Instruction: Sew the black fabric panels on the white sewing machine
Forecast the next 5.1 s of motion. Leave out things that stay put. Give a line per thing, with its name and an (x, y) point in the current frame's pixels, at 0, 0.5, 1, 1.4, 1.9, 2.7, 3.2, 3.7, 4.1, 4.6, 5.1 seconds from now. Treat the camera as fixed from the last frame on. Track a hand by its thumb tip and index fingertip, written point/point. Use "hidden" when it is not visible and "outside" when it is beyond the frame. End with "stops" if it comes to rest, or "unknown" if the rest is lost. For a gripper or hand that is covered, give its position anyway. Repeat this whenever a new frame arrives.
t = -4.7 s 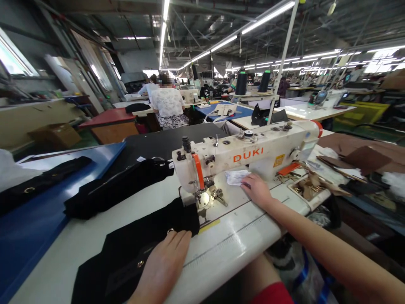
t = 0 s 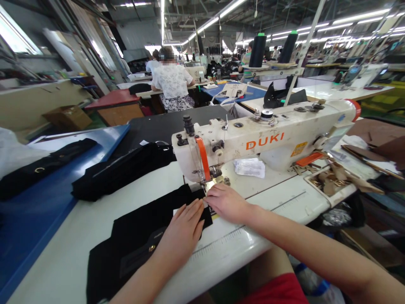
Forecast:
black fabric panel with zipper: (147, 237) (151, 234) (153, 225) (153, 221) (154, 220) (132, 245) (55, 206) (108, 170) (114, 174) (119, 166) (139, 145)
stack of black fabric panels: (123, 171) (123, 171) (123, 171) (123, 171) (123, 171) (123, 171) (123, 171) (123, 171) (123, 171) (120, 162) (139, 142)
small white label: (190, 208) (193, 206) (192, 198) (191, 195) (191, 195) (183, 204) hidden hidden hidden hidden hidden
left hand: (202, 220)/(206, 205) (206, 219)/(210, 204) (202, 208)/(207, 196) (203, 205)/(207, 193) (203, 204)/(207, 192) (190, 225)/(189, 198) (41, 210)/(54, 197) (117, 179)/(109, 168) outside (139, 174)/(134, 156) (145, 162)/(144, 153)

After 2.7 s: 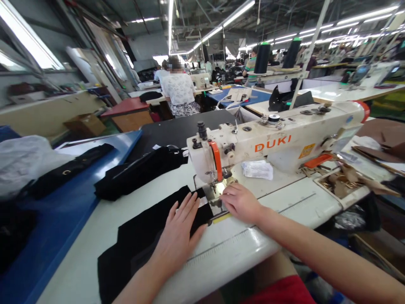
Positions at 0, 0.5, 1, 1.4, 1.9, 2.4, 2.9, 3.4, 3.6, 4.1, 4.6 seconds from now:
black fabric panel with zipper: (152, 241) (88, 204) (127, 173) (133, 176) (135, 169) (152, 150) hidden hidden hidden hidden hidden
black fabric panel with zipper: hidden hidden hidden hidden hidden hidden hidden hidden hidden outside (145, 240)
stack of black fabric panels: (139, 172) (139, 172) (139, 172) (139, 172) (137, 165) (153, 147) stops
left hand: (202, 225)/(200, 199) (76, 208)/(84, 196) (134, 181)/(127, 171) outside (152, 177)/(148, 160) (157, 165)/(156, 157) (161, 224)/(164, 208) unknown
right hand: (222, 201)/(220, 204) (222, 204)/(219, 207) (222, 204)/(218, 208) (222, 210)/(217, 209) (223, 204)/(217, 206) (224, 201)/(216, 202) (222, 209)/(218, 207) (222, 210)/(218, 210) (222, 209)/(219, 210) (222, 205)/(218, 209) (259, 178)/(253, 176)

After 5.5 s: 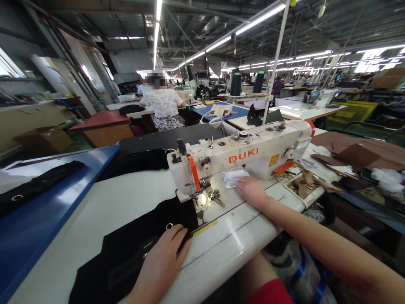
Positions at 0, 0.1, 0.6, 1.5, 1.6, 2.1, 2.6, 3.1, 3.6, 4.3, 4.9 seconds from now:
small white label: hidden hidden hidden (234, 179) (235, 178) (231, 180) (194, 231) (190, 217) (184, 215) (181, 215) (181, 216)
left hand: (189, 240)/(187, 230) (189, 240)/(187, 230) (190, 241)/(188, 231) (189, 243)/(188, 235) (189, 244)/(189, 235) (188, 247)/(189, 237) (187, 239)/(194, 228) (187, 222)/(193, 218) (184, 219)/(191, 218) (188, 219)/(195, 218) (190, 219)/(196, 217)
right hand: (238, 187)/(238, 190) (238, 186)/(238, 189) (238, 181)/(235, 183) (239, 181)/(235, 182) (239, 181)/(235, 180) (235, 181)/(233, 184) (192, 232)/(197, 234) (190, 218)/(196, 221) (199, 237)/(196, 234) (199, 237)/(194, 234) (199, 223)/(197, 222)

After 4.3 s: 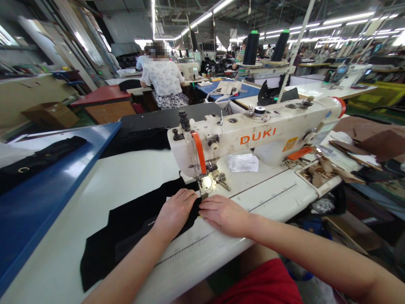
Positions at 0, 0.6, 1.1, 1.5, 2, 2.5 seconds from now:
black fabric panel with zipper: (139, 228) (140, 227) (144, 224) (147, 217) stops
small white label: (184, 196) (183, 197) (186, 196) (188, 191) (187, 191) (186, 187)
left hand: (191, 200)/(198, 199) (193, 201)/(199, 198) (198, 206)/(201, 193) (200, 200)/(203, 189) (200, 200)/(204, 188) (199, 194)/(200, 183)
right hand: (203, 219)/(198, 215) (203, 205)/(200, 204) (204, 197)/(205, 198) (205, 191)/(205, 193) stops

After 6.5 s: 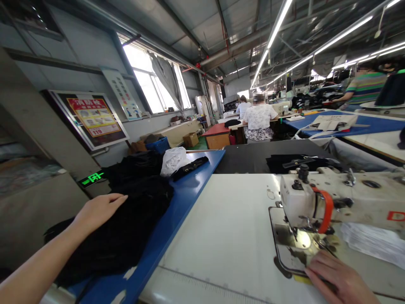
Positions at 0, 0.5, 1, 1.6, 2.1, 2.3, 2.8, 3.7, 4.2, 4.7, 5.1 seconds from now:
black fabric panel with zipper: hidden (201, 235) (237, 230) (242, 237) (242, 241) (242, 241) (241, 238) (241, 240) (240, 240) (241, 239) (246, 234)
small white label: hidden hidden hidden (377, 237) (308, 235) (285, 234) (280, 233) (282, 232) (277, 233) (276, 233) (279, 228)
right hand: (309, 272)/(309, 278) (310, 260)/(315, 275) (377, 246)/(372, 245) (375, 243)/(371, 246) (288, 247)/(288, 247) (300, 254)/(293, 246) (299, 285)/(289, 262) (299, 285)/(290, 262) (303, 261)/(296, 254) (301, 247)/(300, 247) (305, 242)/(303, 241)

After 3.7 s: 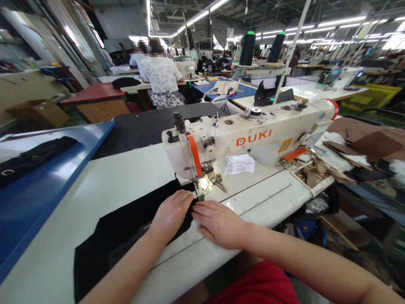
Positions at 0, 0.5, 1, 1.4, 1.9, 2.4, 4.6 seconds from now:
black fabric panel with zipper: (134, 234) (134, 234) (139, 230) (145, 221) (144, 221) (142, 222) (115, 175)
small white label: (184, 196) (179, 199) (179, 200) (183, 193) (182, 192) (181, 190) (142, 163)
left hand: (188, 202)/(196, 200) (188, 204)/(196, 200) (194, 209)/(197, 196) (196, 202)/(199, 190) (197, 201)/(199, 189) (196, 196)/(197, 186) unknown
right hand: (197, 231)/(190, 217) (200, 210)/(195, 207) (199, 199)/(200, 199) (202, 193)/(202, 193) (203, 195)/(203, 195) (203, 193)/(204, 195) (206, 212)/(201, 215)

